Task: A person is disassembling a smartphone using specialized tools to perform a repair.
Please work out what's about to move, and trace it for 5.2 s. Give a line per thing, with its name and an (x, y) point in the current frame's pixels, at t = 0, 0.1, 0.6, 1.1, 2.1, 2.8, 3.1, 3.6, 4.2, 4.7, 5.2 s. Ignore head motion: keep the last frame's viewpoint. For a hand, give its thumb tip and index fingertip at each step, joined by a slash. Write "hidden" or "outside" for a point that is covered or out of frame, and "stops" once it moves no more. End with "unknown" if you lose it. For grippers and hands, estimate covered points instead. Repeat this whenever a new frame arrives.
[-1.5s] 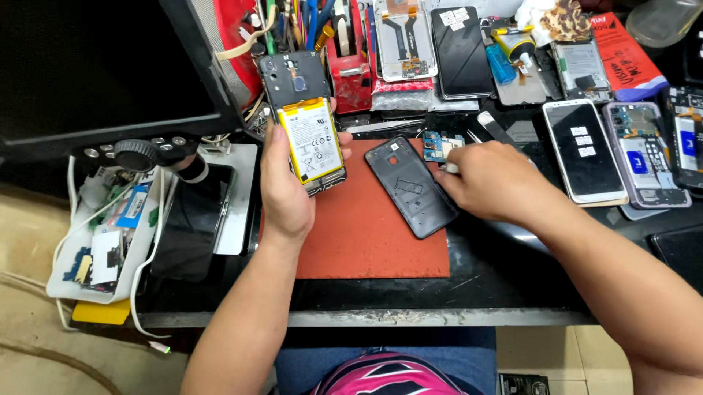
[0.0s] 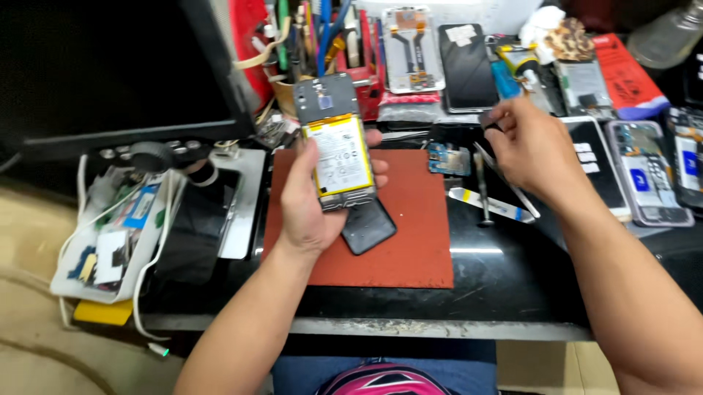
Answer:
opened smartphone with yellow-edged battery: (337, 143) (336, 143) (339, 148) (344, 151) (309, 132) (382, 176) (388, 180) (341, 151) (381, 173) (391, 178) (390, 178)
black pry tool with metal tips: (494, 124) (472, 147) (401, 239) (397, 232) (399, 201) (458, 174) (452, 187) (520, 161) (514, 158) (503, 152) (503, 152)
metal tweezers: (509, 182) (509, 182) (509, 182) (509, 182) (509, 182) (509, 182) (509, 182) (509, 182) (448, 141) (432, 149) (433, 153)
black motherboard cover plate: (326, 97) (325, 99) (329, 108) (335, 111) (292, 91) (390, 133) (399, 141) (336, 108) (388, 134) (402, 143) (398, 139)
small fingerprint sensor with flex cable: (325, 100) (324, 100) (327, 108) (333, 112) (298, 92) (389, 136) (398, 145) (335, 112) (390, 138) (402, 147) (402, 137)
left hand: (306, 141)/(331, 116) (317, 144)/(357, 126) (317, 143)/(350, 130) (326, 145)/(354, 138) (277, 133)/(317, 118) (366, 162)/(387, 140) (379, 167)/(394, 149) (327, 139)/(331, 117) (372, 160)/(384, 147) (386, 168)/(396, 148) (384, 166)/(397, 152)
right hand: (486, 143)/(491, 131) (467, 140)/(463, 118) (391, 207)/(383, 211) (389, 212)/(383, 215) (386, 205)/(388, 188) (458, 146)/(444, 145) (445, 159)/(435, 154) (503, 144)/(514, 137) (452, 148)/(453, 135) (438, 151)/(437, 151) (431, 160)/(435, 153)

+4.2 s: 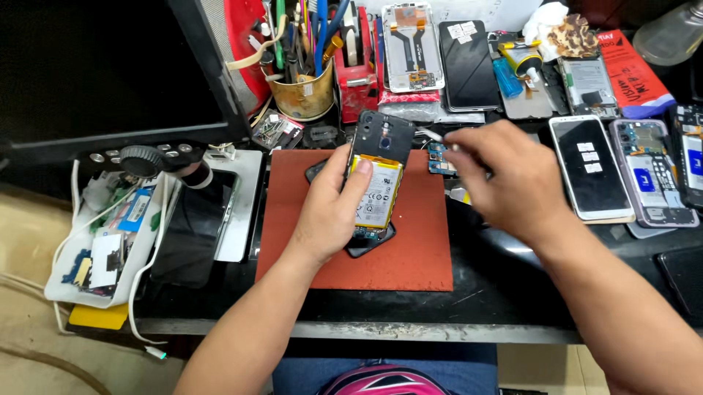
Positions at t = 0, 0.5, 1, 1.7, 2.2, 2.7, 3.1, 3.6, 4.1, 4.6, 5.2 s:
opened smartphone with yellow-edged battery: (377, 176) (387, 181) (386, 181) (339, 168) (309, 154) (312, 155) (318, 157) (348, 172) (320, 173) (329, 171) (336, 180)
metal tweezers: (445, 143) (428, 150) (430, 155) (432, 143) (410, 177) (406, 181) (403, 184) (419, 190) stops
white, yellow and blue pry tool: (459, 194) (459, 194) (459, 194) (459, 194) (459, 194) (459, 194) (459, 194) (479, 201) (495, 206) (483, 184) (469, 157)
black motherboard cover plate: (383, 136) (397, 145) (394, 141) (353, 154) (305, 115) (310, 116) (315, 116) (350, 128) (317, 134) (335, 151) (341, 155)
small fingerprint sensor with flex cable: (386, 139) (398, 149) (397, 138) (377, 177) (366, 198) stops
left hand: (367, 163)/(380, 149) (381, 171)/(391, 150) (379, 169)/(393, 154) (329, 193)/(334, 163) (300, 149)/(305, 123) (305, 150)/(308, 123) (305, 148)/(313, 125) (332, 160)/(346, 137) (321, 154)/(313, 118) (352, 177)/(320, 126) (358, 180)/(318, 125)
right hand: (449, 150)/(450, 137) (435, 153)/(434, 153) (427, 162)/(431, 156) (437, 156)/(432, 145) (412, 192)/(405, 170) (407, 190)/(403, 173) (405, 187)/(405, 174) (447, 149)/(443, 136) (469, 174)/(485, 177) (468, 199)/(480, 195) (477, 167)/(475, 165)

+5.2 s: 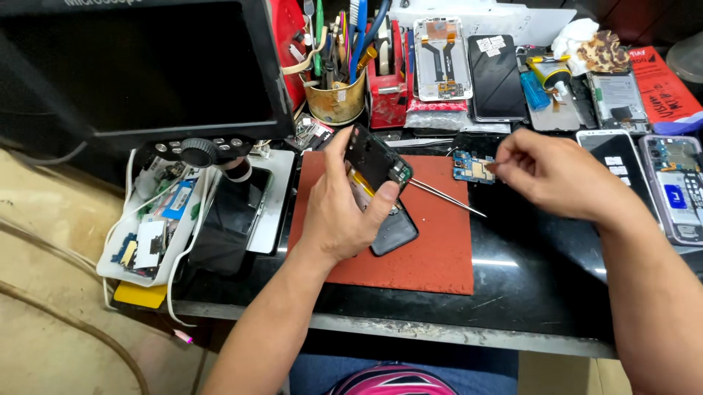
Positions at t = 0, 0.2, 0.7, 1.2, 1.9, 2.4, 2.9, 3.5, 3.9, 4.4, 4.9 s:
opened smartphone with yellow-edged battery: (369, 181) (362, 179) (380, 212) (336, 184) (332, 152) (328, 154) (332, 152) (335, 152) (348, 154) (360, 155) (363, 157)
small dark-handled brush: (502, 176) (502, 176) (502, 176) (502, 176) (518, 174) (529, 173) (489, 200) (409, 237) (440, 188) (443, 141) (442, 137)
white, yellow and blue pry tool: (495, 167) (481, 171) (454, 188) (431, 183) (460, 186) (472, 209) stops
black motherboard cover plate: (375, 158) (366, 153) (398, 192) (384, 199) hidden hidden hidden hidden hidden hidden hidden
left hand: (391, 182)/(354, 129) (389, 177)/(345, 125) (420, 229)/(388, 168) (333, 164)/(343, 142) (326, 150)/(310, 123) (325, 147)/(311, 122) (326, 149)/(315, 125) (334, 149)/(319, 125) (348, 159)/(327, 116) (359, 166)/(338, 117) (362, 169)/(342, 119)
right hand: (502, 176)/(501, 175) (483, 166)/(485, 159) (419, 186)/(427, 202) (407, 186)/(413, 190) (462, 188)/(452, 178) (524, 190)/(531, 170) (488, 200)/(479, 178) (407, 246)/(395, 239) (438, 191)/(433, 186) (432, 137)/(431, 133) (435, 132)/(433, 132)

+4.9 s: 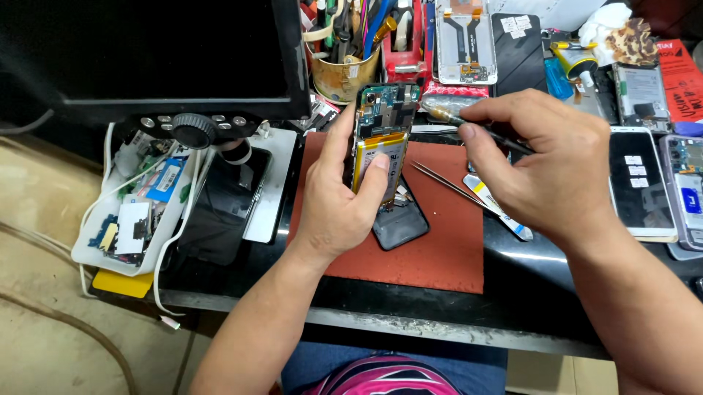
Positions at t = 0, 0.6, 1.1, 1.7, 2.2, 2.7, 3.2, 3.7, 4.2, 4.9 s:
opened smartphone with yellow-edged battery: (383, 145) (391, 147) (388, 144) (388, 144) (373, 145) (368, 144) (370, 144) (372, 151) (377, 150) (456, 97)
small dark-handled brush: (478, 128) (464, 136) (461, 131) (466, 132) (473, 130) (464, 143) (452, 152) (443, 169) (473, 111) (542, 91)
left hand: (382, 159)/(362, 100) (387, 167)/(382, 109) (386, 163)/(377, 105) (383, 162)/(374, 105) (375, 152)/(356, 94) (371, 147)/(349, 90) (368, 150)/(337, 82) (378, 153)/(385, 146) (371, 146)/(374, 146) (373, 164)/(374, 170)
right hand: (469, 122)/(466, 121) (461, 131)/(453, 126) (470, 121)/(464, 108) (445, 141)/(460, 109) (465, 129)/(460, 119) (451, 145)/(456, 138) (456, 150)/(446, 157) (451, 171)/(432, 177) (455, 131)/(444, 121) (475, 119)/(514, 107)

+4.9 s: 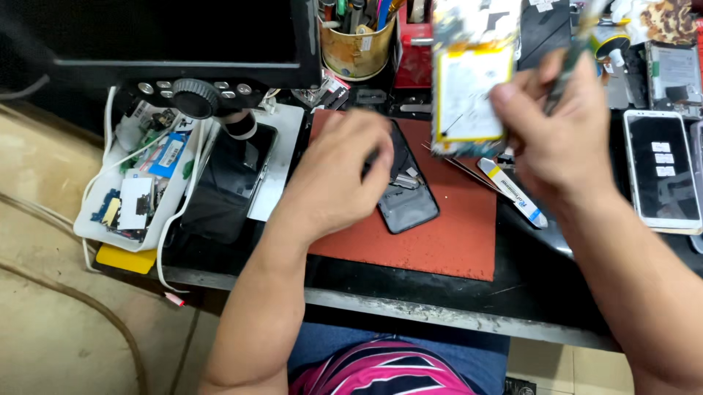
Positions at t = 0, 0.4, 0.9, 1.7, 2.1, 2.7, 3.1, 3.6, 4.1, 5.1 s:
opened smartphone with yellow-edged battery: (473, 71) (472, 76) (394, 137) (385, 127) (386, 126) (384, 127) (386, 127) (381, 118) (390, 123) (405, 127)
small dark-handled brush: (570, 64) (569, 62) (466, 114) (450, 149) (446, 152) (445, 151) (448, 152) (482, 126) (487, 120) (492, 122)
left hand: (381, 142)/(382, 149) (392, 195)/(395, 202) (399, 125)/(390, 98) (389, 130)/(399, 118) (390, 128)/(393, 124) (382, 122)/(387, 124) (385, 123)/(392, 126) (382, 134)/(404, 114) (384, 140)/(414, 126) (399, 150)/(430, 139)
right hand: (492, 96)/(535, 83) (498, 89)/(545, 77) (439, 135)/(453, 130) (437, 145)/(438, 136) (442, 149)/(429, 142) (442, 153)/(438, 133) (448, 154)/(438, 133) (475, 132)/(476, 121) (484, 117)/(479, 106) (486, 125)/(485, 85)

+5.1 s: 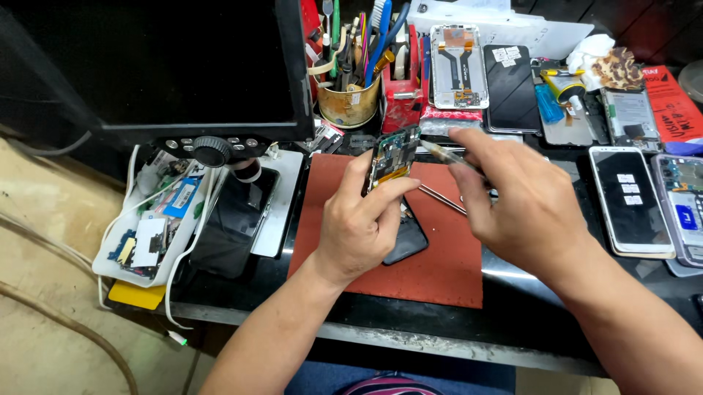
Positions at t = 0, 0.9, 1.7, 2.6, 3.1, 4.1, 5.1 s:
opened smartphone with yellow-edged battery: (391, 170) (394, 171) (388, 178) (383, 179) (378, 180) (383, 178) (369, 166)
small dark-handled brush: (464, 165) (469, 167) (474, 158) hidden hidden (465, 195) (465, 191)
left hand: (388, 190)/(412, 180) (390, 188)/(413, 178) (386, 185)/(402, 169) (384, 179)/(390, 163) (379, 175)/(369, 147) (360, 169)/(357, 135) (363, 162)/(338, 132)
right hand: (460, 167)/(454, 135) (468, 157)/(466, 129) (469, 162)/(470, 134) unknown

